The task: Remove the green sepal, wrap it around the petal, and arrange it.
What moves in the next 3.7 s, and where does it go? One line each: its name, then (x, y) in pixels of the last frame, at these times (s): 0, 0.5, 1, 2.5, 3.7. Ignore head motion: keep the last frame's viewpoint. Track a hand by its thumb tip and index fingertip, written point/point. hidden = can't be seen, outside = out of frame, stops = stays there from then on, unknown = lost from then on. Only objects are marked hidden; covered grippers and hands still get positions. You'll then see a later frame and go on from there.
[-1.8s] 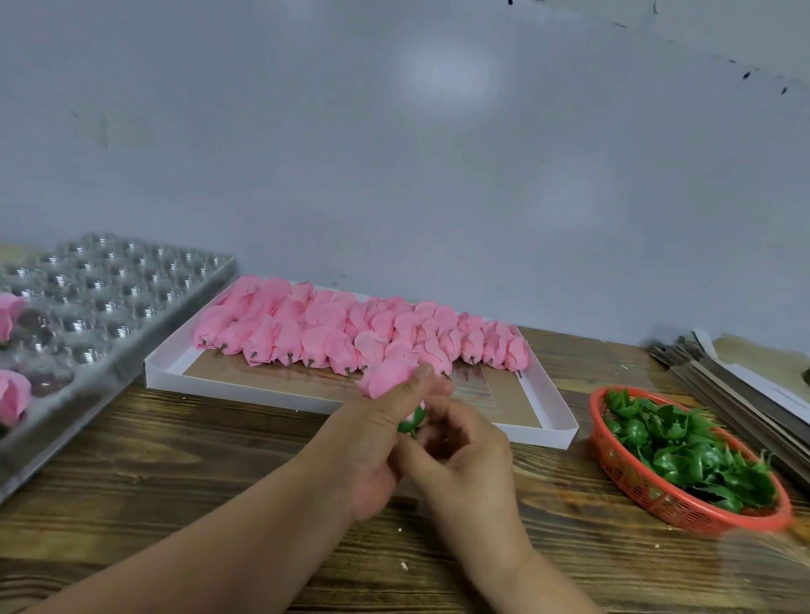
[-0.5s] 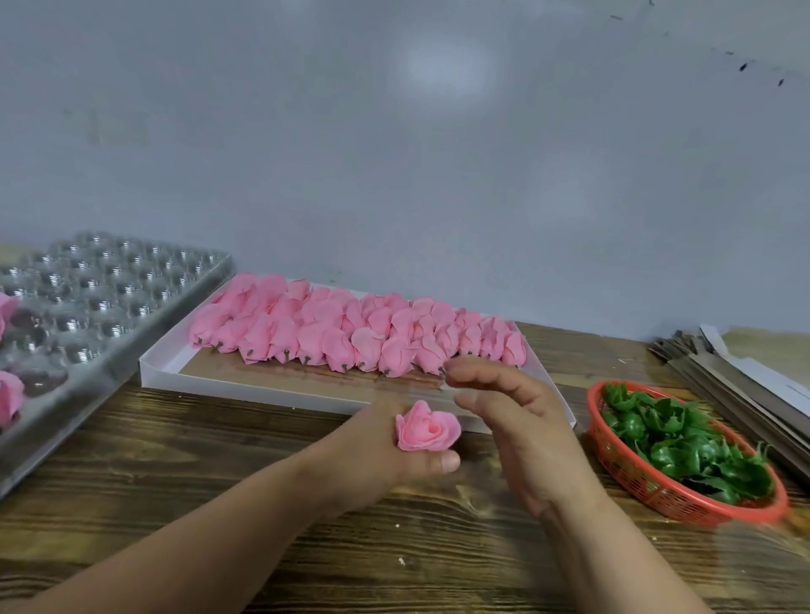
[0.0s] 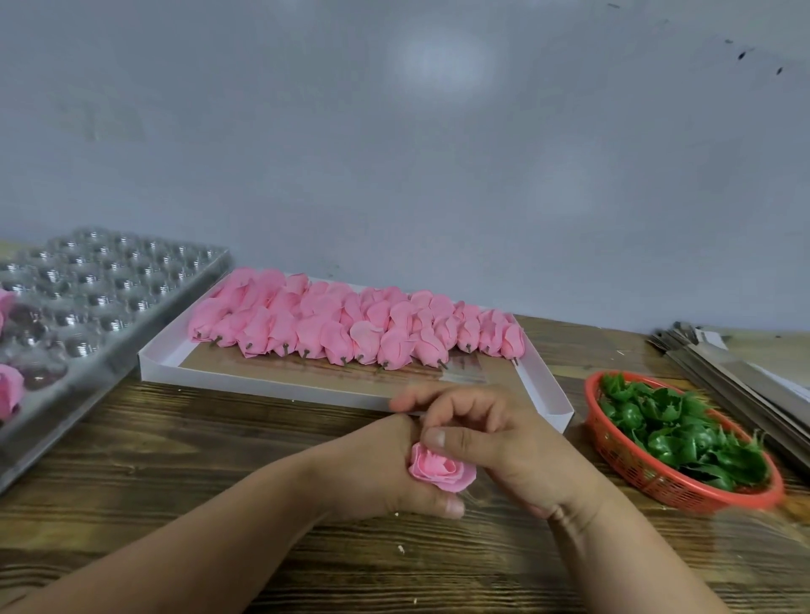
pink fabric rose: (442, 468) (442, 469) (432, 433) (409, 404) (410, 364)
left hand: (461, 506)/(476, 477) (465, 505)/(463, 475) (466, 466)/(454, 466) (444, 447)/(458, 443) (437, 368)/(426, 400)
right hand: (423, 445)/(424, 447) (424, 445)/(428, 453) (431, 403)/(424, 407) (409, 426)/(402, 417) (400, 411)/(404, 396)

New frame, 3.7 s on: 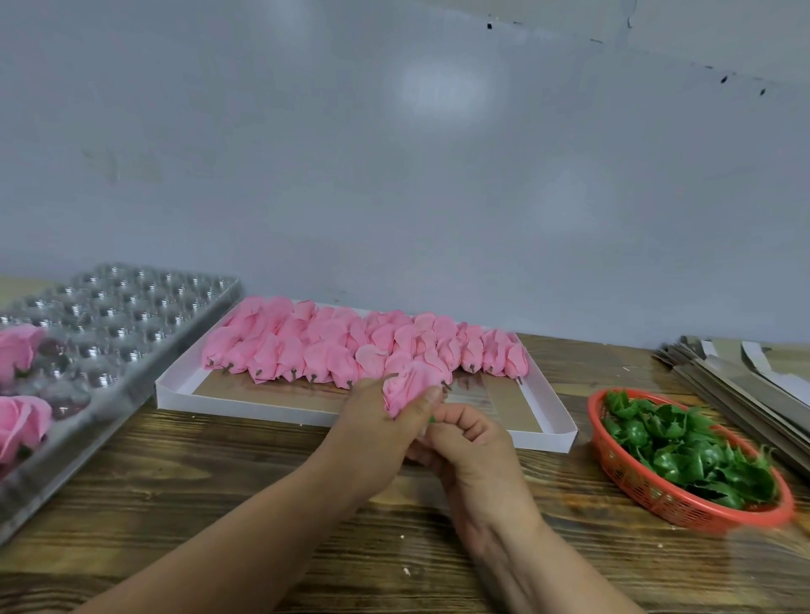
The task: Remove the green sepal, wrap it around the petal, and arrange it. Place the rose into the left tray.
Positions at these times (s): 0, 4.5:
right hand: (402, 433)/(406, 418) (365, 478)/(367, 456)

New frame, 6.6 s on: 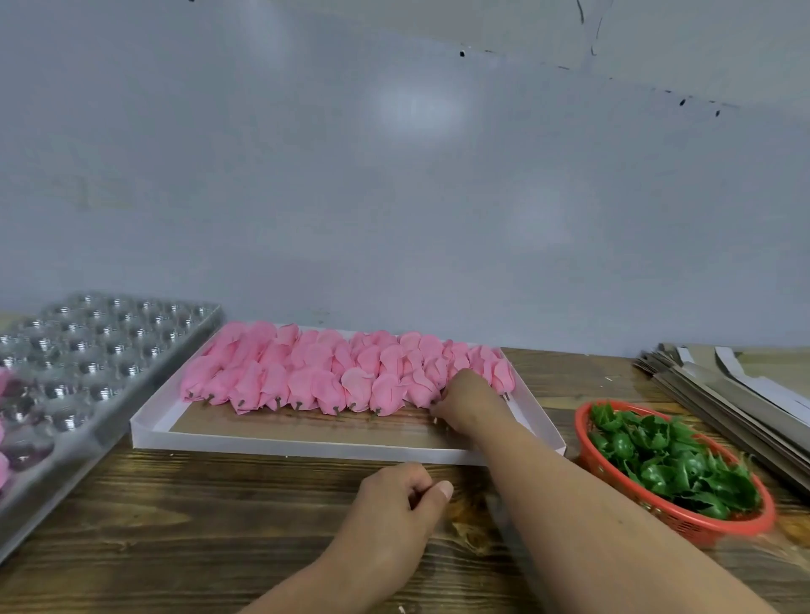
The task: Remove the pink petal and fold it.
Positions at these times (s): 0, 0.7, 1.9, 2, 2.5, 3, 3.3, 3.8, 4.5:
pink fabric petal bud: (421, 391) (426, 406) (390, 445) (393, 446) (393, 449) (392, 440) (389, 442) (392, 435) (395, 440)
left hand: (449, 476)/(437, 511) (450, 449)/(462, 472) (417, 408)/(449, 419) (418, 407)/(450, 414) (409, 406)/(461, 420) (463, 448)/(466, 443) (441, 436)/(462, 436) (467, 435)/(471, 444) (469, 435)/(471, 440)
right hand: (441, 410)/(444, 412) (456, 400)/(459, 412) (414, 480)/(417, 499) (415, 482)/(418, 494) (403, 491)/(407, 443) (397, 483)/(397, 479) (389, 495)/(390, 451) (397, 493)/(396, 491) (402, 492)/(391, 476)

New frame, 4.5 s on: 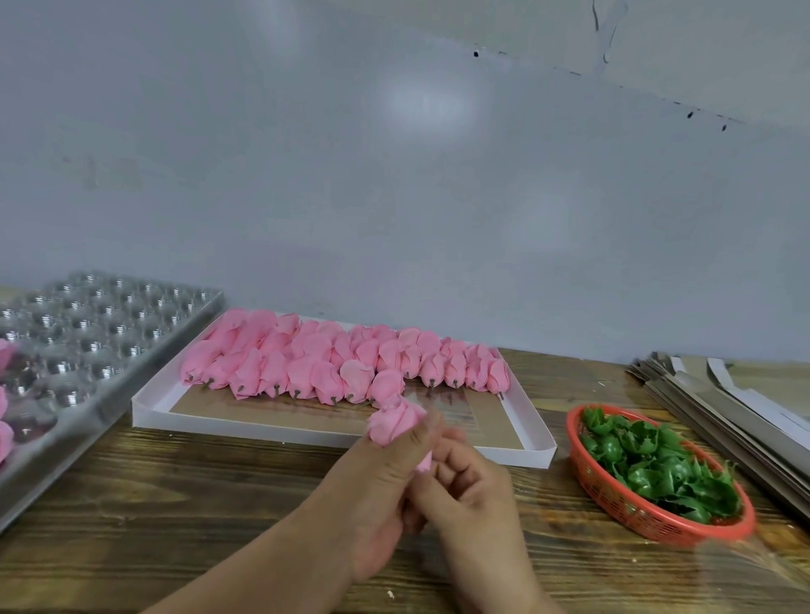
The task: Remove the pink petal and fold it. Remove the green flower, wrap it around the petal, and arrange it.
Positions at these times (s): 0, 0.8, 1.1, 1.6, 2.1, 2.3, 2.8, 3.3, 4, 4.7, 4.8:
pink fabric petal bud: (397, 427) (401, 429) (395, 425) (397, 431) (395, 430) (390, 445) (394, 451) (392, 452) (395, 456) (371, 439) (372, 440)
green plastic sepal: hidden hidden hidden hidden hidden hidden hidden hidden (648, 459) (438, 482) (419, 493)
left hand: (466, 428)/(466, 433) (464, 445)/(479, 449) (440, 420)/(465, 441) (427, 409)/(457, 446) (445, 413)/(456, 452) (427, 423)/(431, 460) (433, 427)/(426, 467) (434, 428)/(425, 469) (436, 434)/(428, 476) (383, 389)/(400, 434) (380, 385)/(402, 432)
right hand: (399, 479)/(388, 465) (414, 472)/(404, 492) (397, 478)/(390, 475) (389, 481)/(389, 473) (404, 470)/(398, 494) (474, 444)/(477, 459) (610, 470)/(608, 484) (603, 463)/(599, 483) (636, 450)/(644, 445) (418, 512)/(401, 456) (397, 523)/(393, 480)

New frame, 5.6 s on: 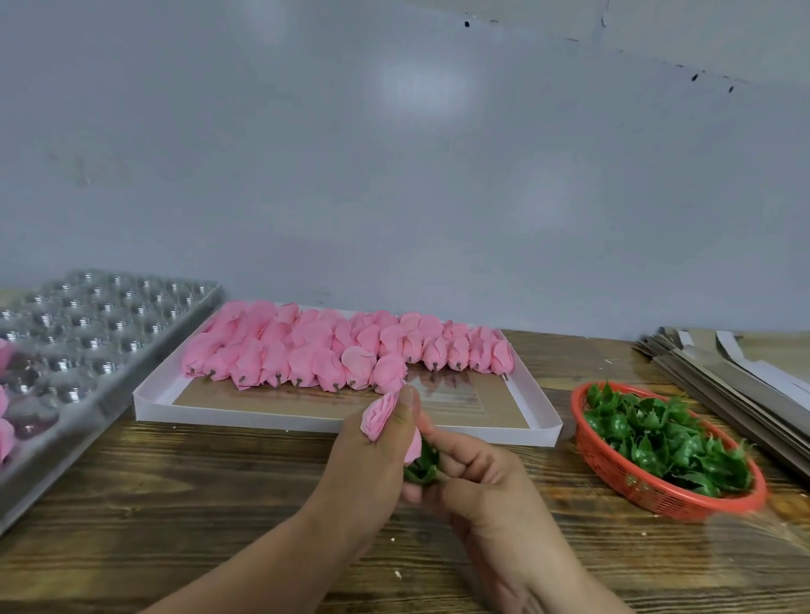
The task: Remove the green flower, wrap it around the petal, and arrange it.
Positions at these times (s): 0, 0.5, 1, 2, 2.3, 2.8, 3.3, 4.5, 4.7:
pink fabric petal bud: (386, 423) (387, 426) (394, 432) (414, 424) (410, 427) (385, 412) (407, 420) (403, 418) (421, 423)
green plastic sepal: (423, 465) (422, 454) (427, 443) (436, 446) (434, 447) (421, 447) hidden (437, 461) hidden
left hand: (415, 391)/(431, 430) (413, 395)/(451, 392) (397, 386)/(453, 396) (472, 471)/(483, 422) (494, 489)/(465, 408) (433, 403)/(457, 424) (473, 439)/(481, 434) (468, 412)/(484, 439) (490, 458)/(495, 452)
right hand: (408, 507)/(390, 436) (416, 486)/(406, 461) (418, 457)/(421, 427) (428, 455)/(417, 437) (424, 460)/(417, 440) (405, 490)/(395, 435) (410, 479)/(395, 471) (401, 487)/(394, 440) (415, 503)/(396, 482)

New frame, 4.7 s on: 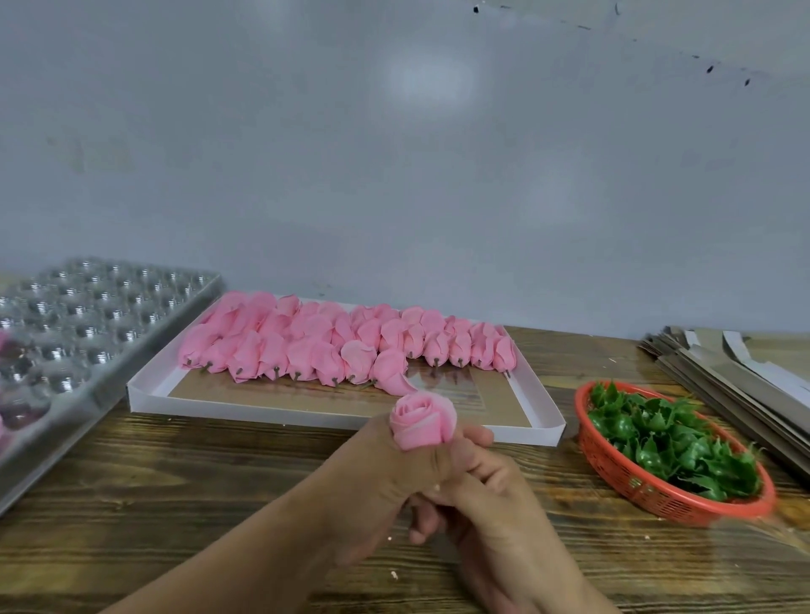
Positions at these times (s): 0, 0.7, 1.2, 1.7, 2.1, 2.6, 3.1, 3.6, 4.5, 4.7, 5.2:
pink fabric petal bud: (421, 420) (412, 434) (446, 504) (451, 524) (441, 487) (427, 456) (429, 458) (435, 466) (428, 455) (431, 457) (433, 458)
left hand: (493, 460)/(498, 452) (462, 445)/(456, 468) (494, 546)/(479, 549) (497, 561)/(504, 541) (485, 515)/(484, 508) (463, 478)/(471, 495) (466, 503)/(467, 493) (470, 535)/(460, 513) (458, 507)/(451, 507) (485, 499)/(492, 499) (488, 482)/(480, 493)
right hand: (413, 504)/(394, 481) (470, 453)/(462, 450) (453, 494)/(436, 484) (445, 519)/(430, 506) (442, 462)/(445, 467) (424, 466)/(422, 450) (421, 463)/(423, 452) (427, 478)/(424, 471) (434, 471)/(435, 452) (437, 456)/(445, 437) (463, 426)/(460, 443)

